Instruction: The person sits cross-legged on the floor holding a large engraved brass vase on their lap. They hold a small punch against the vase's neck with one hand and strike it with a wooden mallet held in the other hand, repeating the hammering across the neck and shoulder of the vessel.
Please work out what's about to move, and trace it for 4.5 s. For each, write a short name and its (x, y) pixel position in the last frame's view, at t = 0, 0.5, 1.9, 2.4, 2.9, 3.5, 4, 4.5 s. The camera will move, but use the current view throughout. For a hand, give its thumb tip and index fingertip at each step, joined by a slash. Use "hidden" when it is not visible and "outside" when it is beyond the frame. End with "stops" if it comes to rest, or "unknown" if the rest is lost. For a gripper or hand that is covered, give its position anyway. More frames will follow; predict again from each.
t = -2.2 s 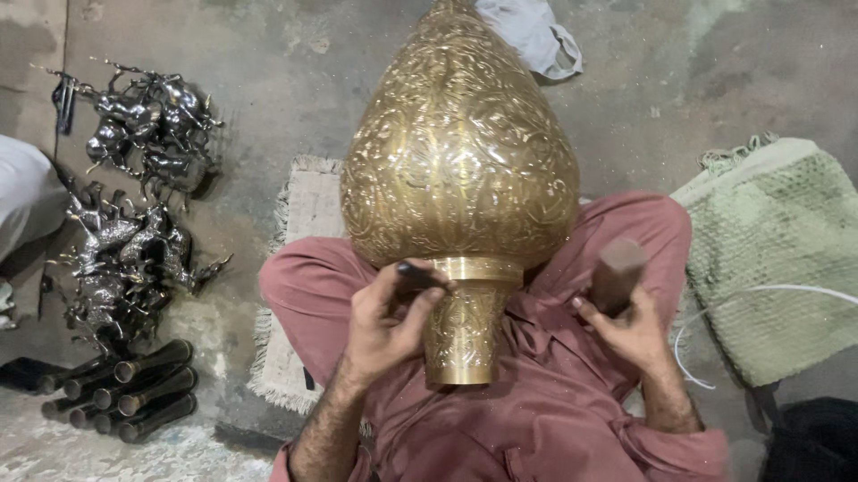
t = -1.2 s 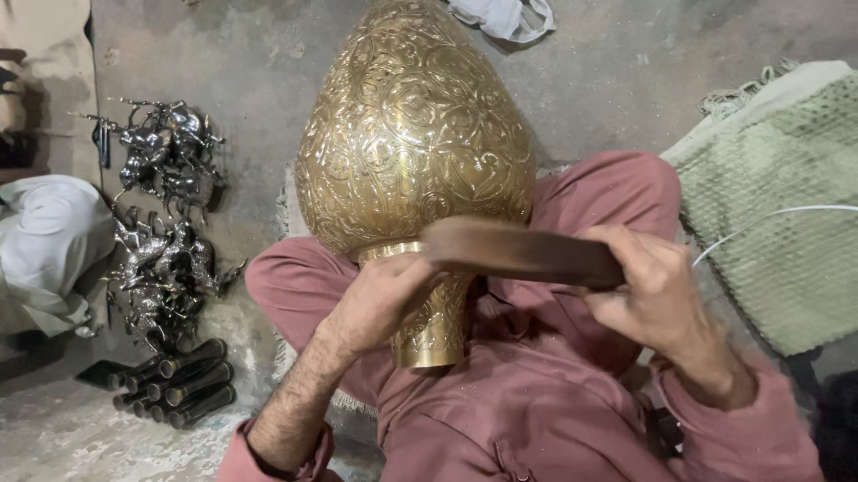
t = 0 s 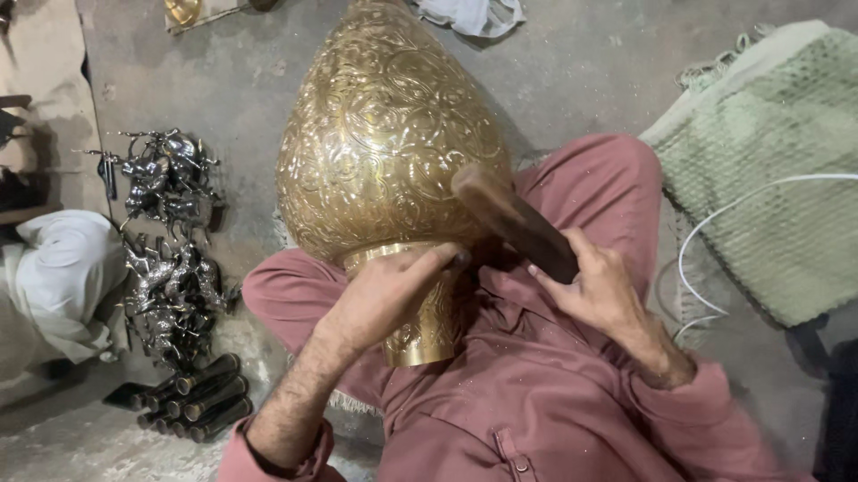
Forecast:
small dark metal punch: (453, 261) hidden (384, 244) (405, 271) (422, 286) hidden hidden hidden
flat wooden mallet: (516, 225) (508, 243) (566, 222) (541, 229) (525, 237) (521, 264) (537, 255) (512, 268)
left hand: (428, 282)/(452, 250) (423, 276)/(446, 250) (396, 268)/(390, 236) (420, 290)/(415, 264) (426, 297)/(420, 273) (418, 323)/(414, 298) (416, 321)/(415, 293) (418, 324)/(418, 289)
right hand: (534, 266)/(553, 236) (539, 273)/(545, 240) (548, 279)/(569, 243) (550, 278)/(567, 229) (565, 264)/(543, 203) (544, 262)/(527, 214) (547, 249)/(515, 222) (540, 259)/(523, 212)

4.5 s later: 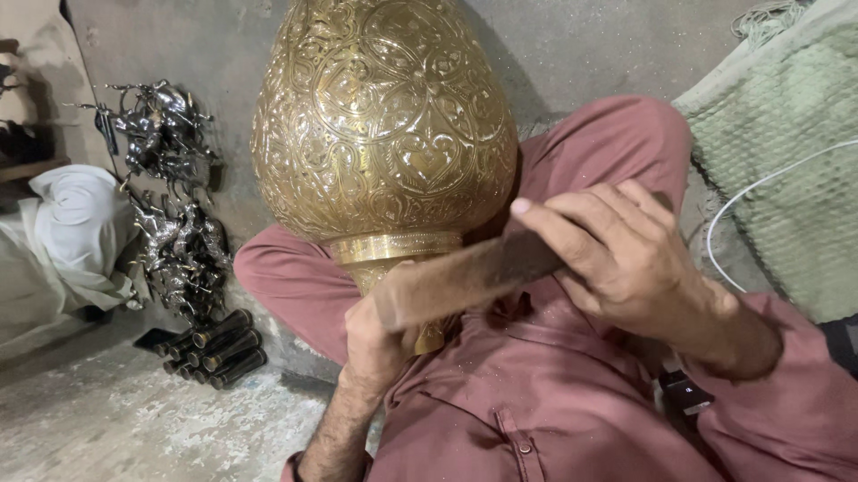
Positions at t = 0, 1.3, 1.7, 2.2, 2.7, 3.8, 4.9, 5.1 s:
flat wooden mallet: (509, 265) (542, 238) (535, 245) (538, 205) (545, 212) (497, 257) (491, 249) (490, 256)
left hand: (415, 303)/(414, 270) (409, 296)/(405, 280) (407, 296)/(411, 282) (414, 287)/(402, 263) (411, 297)/(399, 277) (417, 303)/(417, 277) (400, 314)/(398, 282) (381, 309)/(393, 295)
right hand: (542, 254)/(524, 205) (551, 235)/(507, 199) (551, 239)/(514, 207) (561, 211)/(524, 165) (512, 259)/(522, 174) (528, 225)/(505, 193) (546, 231)/(503, 185) (536, 229)/(504, 187)

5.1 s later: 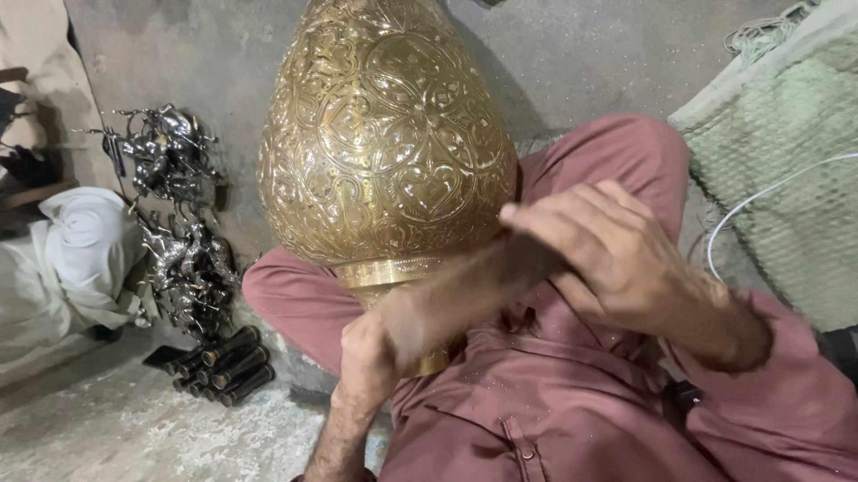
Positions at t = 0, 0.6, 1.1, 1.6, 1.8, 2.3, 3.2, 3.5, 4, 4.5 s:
flat wooden mallet: (493, 278) (531, 220) (514, 295) (531, 248) (538, 243) (503, 277) (507, 267) (527, 262) (537, 239) (567, 206)
left hand: (387, 324)/(398, 310) (415, 306)/(408, 281) (417, 309)/(407, 289) (420, 314)/(419, 295) (420, 315)/(417, 288) (411, 310)/(418, 294) (412, 321)/(412, 295) (427, 326)/(410, 293) (424, 300)/(416, 290) (418, 303)/(414, 281)
right hand: (538, 250)/(506, 211) (557, 226)/(516, 181) (532, 250)/(532, 204) (541, 250)/(528, 210) (532, 242)/(517, 204) (522, 229)/(498, 191) (544, 254)/(519, 205) (536, 243)/(512, 211) (542, 249)/(529, 198) (568, 205)/(525, 170)

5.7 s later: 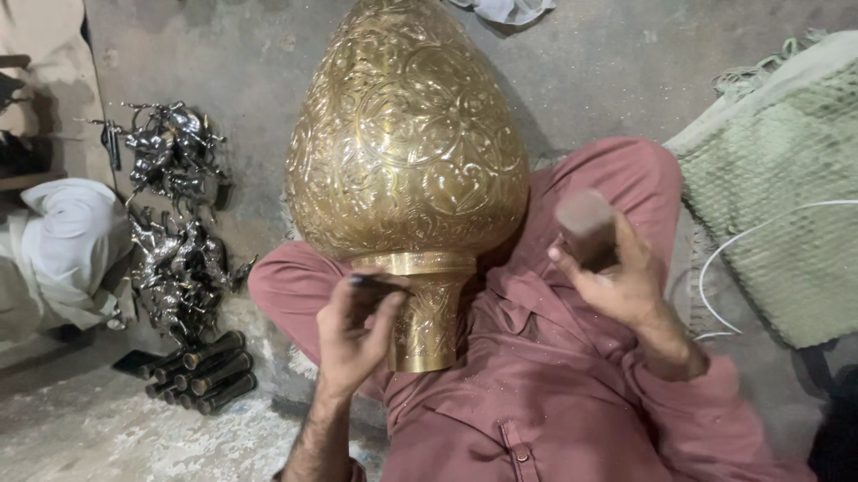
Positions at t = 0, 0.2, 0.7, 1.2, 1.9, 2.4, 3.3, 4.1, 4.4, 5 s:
small dark metal punch: (375, 283) (428, 274) (490, 285) (489, 287) (487, 288) (489, 288) (488, 288) (487, 291) (485, 278) (485, 283)
flat wooden mallet: (589, 232) (572, 214) (529, 273) (548, 297) (577, 312) (555, 312) (556, 308) (537, 294) (561, 280) (531, 297)
left hand: (395, 294)/(386, 269) (425, 298)/(433, 268) (434, 289)/(476, 274) (435, 284)/(478, 274) (420, 284)/(475, 274) (434, 276)/(481, 273) (429, 276)/(479, 272) (431, 280)/(479, 279) (427, 282)/(470, 267) (430, 282)/(472, 273)
right hand: (554, 252)/(587, 200) (553, 263)/(566, 240) (523, 331)/(543, 300) (535, 338)/(565, 308) (534, 342)/(562, 324) (518, 352)/(556, 319) (521, 354)/(544, 333) (518, 346)/(547, 319) (530, 326)/(553, 309) (520, 348)/(548, 327)

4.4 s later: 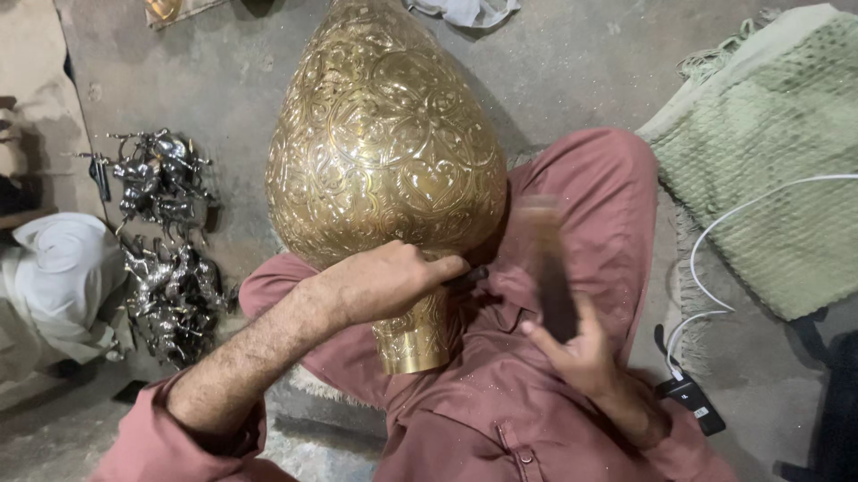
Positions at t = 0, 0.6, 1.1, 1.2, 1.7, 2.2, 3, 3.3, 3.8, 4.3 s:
flat wooden mallet: (550, 270) (523, 291) (578, 300) (521, 289) (581, 296) (521, 292) (597, 269) (610, 282) (590, 278) (516, 290)
right hand: (522, 319)/(544, 300) (516, 343)/(543, 320) (520, 332)/(541, 306) (512, 350)/(529, 314) (525, 325)/(547, 303) (512, 347)/(532, 314) (521, 303)/(538, 291) (524, 316)/(536, 311) (524, 315)/(540, 304) (506, 343)/(524, 307)

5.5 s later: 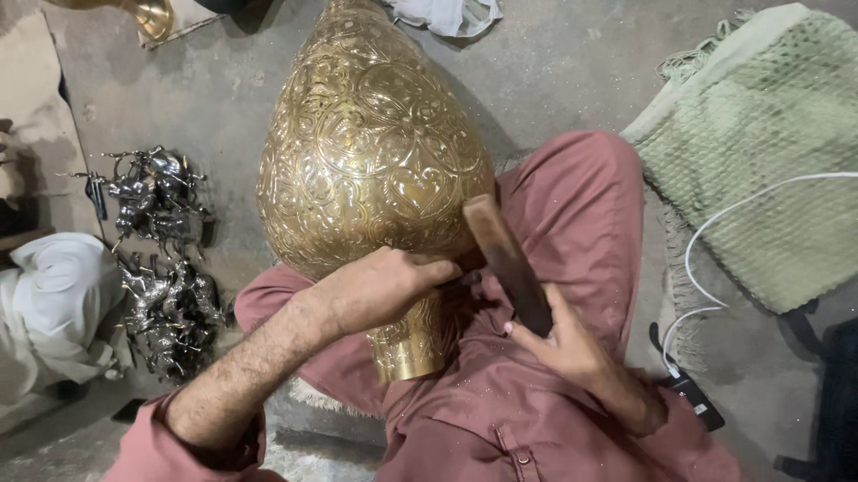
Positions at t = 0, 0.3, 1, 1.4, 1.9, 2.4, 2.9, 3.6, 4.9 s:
small dark metal punch: (468, 277) (470, 278) (475, 274) (475, 275) (476, 275) (478, 275) (476, 276) (479, 273) (297, 300)
flat wooden mallet: (511, 266) (509, 271) (581, 264) (538, 271) (547, 260) (575, 268) (600, 273) (529, 261) (586, 183)
left hand: (430, 290)/(458, 275) (418, 287)/(452, 277) (427, 282)/(462, 264) (432, 283)/(467, 265) (427, 286)/(463, 266) (430, 280)/(470, 262) (434, 280)/(471, 262) (442, 287)/(463, 269) (322, 310)/(306, 296)
right hand: (500, 328)/(515, 293) (517, 327)/(531, 299) (533, 321)/(551, 309) (524, 330)/(540, 305) (537, 324)/(557, 301) (528, 329)/(546, 298) (537, 324)/(547, 321) (535, 326)/(553, 300) (566, 245)/(581, 222)

